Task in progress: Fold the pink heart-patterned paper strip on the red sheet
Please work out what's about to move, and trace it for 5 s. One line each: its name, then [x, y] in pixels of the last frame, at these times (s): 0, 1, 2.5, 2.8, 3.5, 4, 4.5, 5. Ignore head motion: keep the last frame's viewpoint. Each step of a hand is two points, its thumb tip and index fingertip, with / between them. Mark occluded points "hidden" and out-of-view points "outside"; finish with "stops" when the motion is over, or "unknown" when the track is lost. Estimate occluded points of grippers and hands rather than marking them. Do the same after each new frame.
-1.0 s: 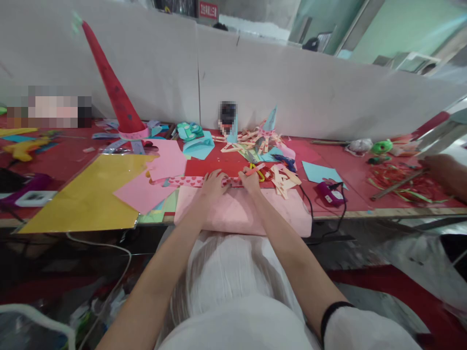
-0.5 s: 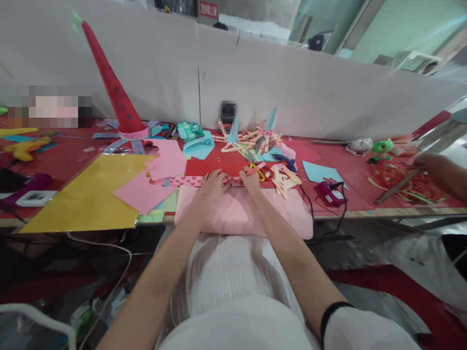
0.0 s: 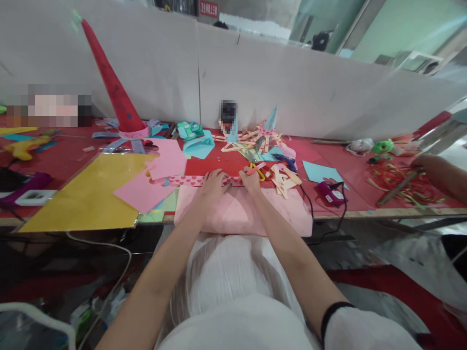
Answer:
left hand: [228, 182]/[228, 178] [228, 183]/[227, 178] [228, 182]/[227, 178] [228, 182]/[227, 177] [227, 179]/[228, 175] [224, 179]/[226, 177] [213, 171]/[221, 165] [228, 183]/[227, 177]

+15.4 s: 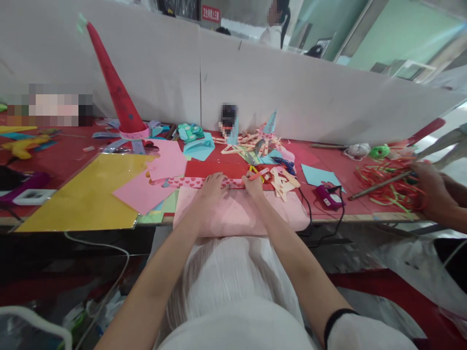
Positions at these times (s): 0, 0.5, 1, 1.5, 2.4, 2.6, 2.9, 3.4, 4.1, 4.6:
left hand: [227, 185]/[227, 179] [227, 184]/[228, 179] [227, 185]/[227, 179] [226, 184]/[227, 179] [226, 184]/[228, 179] [226, 184]/[228, 179] [226, 179]/[227, 174] [211, 167]/[215, 165] [227, 184]/[228, 176] [226, 185]/[228, 179]
right hand: [244, 177]/[249, 180] [245, 177]/[249, 180] [245, 176]/[250, 179] [246, 176]/[250, 179] [244, 177]/[249, 181] [245, 176]/[249, 179] [254, 171]/[256, 177] [250, 168]/[252, 176] [243, 170]/[246, 179] [240, 171]/[245, 178]

